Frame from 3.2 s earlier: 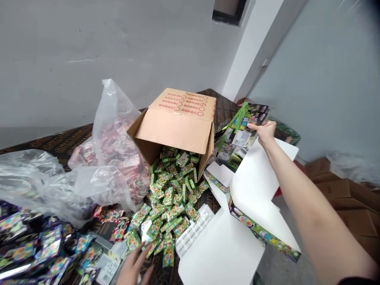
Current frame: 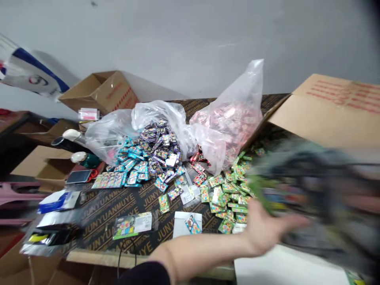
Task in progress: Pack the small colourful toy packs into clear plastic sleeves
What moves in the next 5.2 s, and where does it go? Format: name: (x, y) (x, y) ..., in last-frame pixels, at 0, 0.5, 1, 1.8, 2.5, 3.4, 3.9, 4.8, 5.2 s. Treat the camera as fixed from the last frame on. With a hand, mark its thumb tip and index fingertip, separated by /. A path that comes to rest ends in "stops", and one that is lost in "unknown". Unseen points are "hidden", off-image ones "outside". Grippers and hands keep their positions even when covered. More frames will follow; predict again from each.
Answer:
clear sleeve with printed card: (133, 226) (133, 226) (131, 230) (107, 249) (104, 238) (112, 239) (109, 236) (115, 237) (123, 253)
stack of clear sleeves with printed cards: (309, 194) (192, 175) (186, 191) (179, 204) stops
green toy pack: (164, 203) (164, 203) (164, 203) (164, 203) (161, 207) (139, 235) (154, 224) (138, 226) hidden
left hand: (274, 220)/(265, 203) (195, 187)/(197, 189) (137, 236)/(140, 218) (111, 259)/(101, 257) (110, 246)/(103, 231) (115, 250)/(116, 226) (111, 247)/(114, 225) (120, 248)/(117, 224) (113, 238)/(121, 237)
right hand: (264, 171)/(256, 162) (201, 170)/(199, 159) (177, 190)/(178, 186) (110, 281)/(110, 270) (155, 224)/(157, 212) (135, 254)/(129, 234) (151, 236)/(139, 223) (120, 250)/(134, 225) (125, 237)/(138, 222)

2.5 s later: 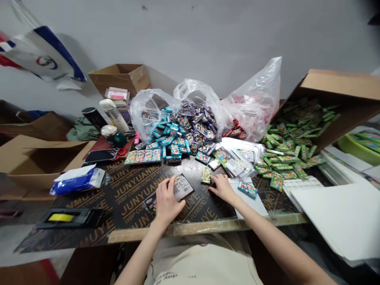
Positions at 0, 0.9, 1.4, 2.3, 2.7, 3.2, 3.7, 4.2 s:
clear sleeve with printed card: (170, 194) (175, 198) (165, 201) (185, 189) (202, 199) (206, 201) stops
green toy pack: (207, 176) (204, 191) (205, 190) (205, 178) hidden hidden hidden hidden
left hand: (181, 198)/(177, 178) (183, 207)/(185, 177) (173, 208)/(175, 183) (193, 199)/(187, 174) (192, 181)/(196, 184) (203, 182)/(202, 181) (204, 183)/(204, 185) (201, 181)/(209, 181)
right hand: (211, 186)/(210, 175) (213, 201)/(206, 179) (212, 196)/(198, 182) (204, 190)/(212, 166) (209, 176)/(213, 166) (215, 178)/(211, 177) (213, 180)/(211, 180) (257, 178)/(249, 176)

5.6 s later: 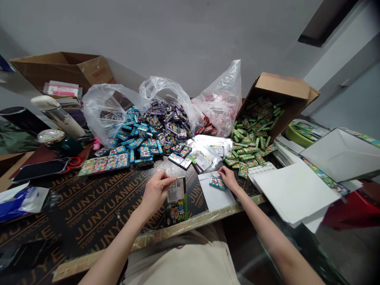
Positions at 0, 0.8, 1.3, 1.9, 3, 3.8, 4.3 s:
clear sleeve with printed card: (176, 201) (172, 204) (167, 207) (170, 208) (161, 192) (166, 205) (167, 207)
left hand: (171, 181)/(178, 178) (171, 184)/(174, 185) (169, 185)/(172, 186) (172, 184)/(173, 186) (156, 178)/(157, 169) (173, 182)/(174, 180) (173, 188)/(176, 187)
right hand: (219, 172)/(218, 174) (193, 169)/(194, 170) (176, 176)/(179, 176) (171, 180)/(171, 177) (213, 176)/(210, 177) (204, 173)/(206, 163) (183, 182)/(180, 172)

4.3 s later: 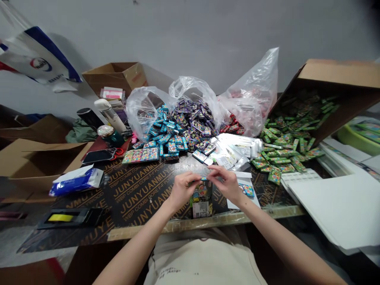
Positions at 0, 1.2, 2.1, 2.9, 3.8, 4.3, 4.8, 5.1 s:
clear sleeve with printed card: (202, 198) (197, 198) (135, 152) stops
clear sleeve with printed card: hidden hidden (223, 162) (187, 185) (184, 211) (192, 204) (191, 185) (187, 183)
left hand: (202, 182)/(204, 181) (199, 189)/(197, 182) (149, 158)/(152, 151) (181, 176)/(198, 176) (185, 194)/(189, 187) (183, 185)/(181, 194) (182, 189)/(185, 182) (181, 187)/(183, 181)
right hand: (211, 178)/(209, 168) (205, 170)/(205, 165) (222, 160)/(232, 155) (195, 182)/(203, 179) (186, 191)/(184, 178) (185, 186)/(187, 184) (190, 189)/(189, 184) (191, 196)/(187, 183)

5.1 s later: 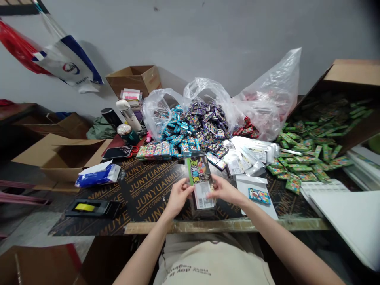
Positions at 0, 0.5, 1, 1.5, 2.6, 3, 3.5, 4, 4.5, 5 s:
clear sleeve with printed card: (200, 184) (207, 192) (205, 199) (205, 201) (189, 201) (186, 203) (186, 202) (189, 199) (175, 199) (170, 196)
blue toy pack: (213, 158) (213, 158) (213, 158) (213, 158) (213, 158) (213, 158) (213, 158) (213, 158) (203, 176) (205, 176)
purple toy pack: (221, 165) (221, 165) (221, 165) (221, 165) (221, 165) (221, 165) (221, 165) (221, 165) (213, 165) (214, 170)
left hand: (197, 187)/(198, 182) (207, 189)/(204, 181) (201, 178)/(204, 178) (205, 185)/(206, 183) (161, 165)/(161, 148) (156, 159)/(166, 143) (156, 152)/(162, 137) (202, 209)/(201, 182) (193, 204)/(193, 181) (188, 197)/(187, 177)
right hand: (206, 197)/(202, 183) (214, 176)/(212, 172) (217, 177)/(214, 175) (213, 185)/(210, 182) (201, 190)/(202, 184) (204, 184)/(204, 179) (238, 162)/(232, 146) (242, 159)/(234, 149) (212, 173)/(199, 165) (208, 183)/(206, 164)

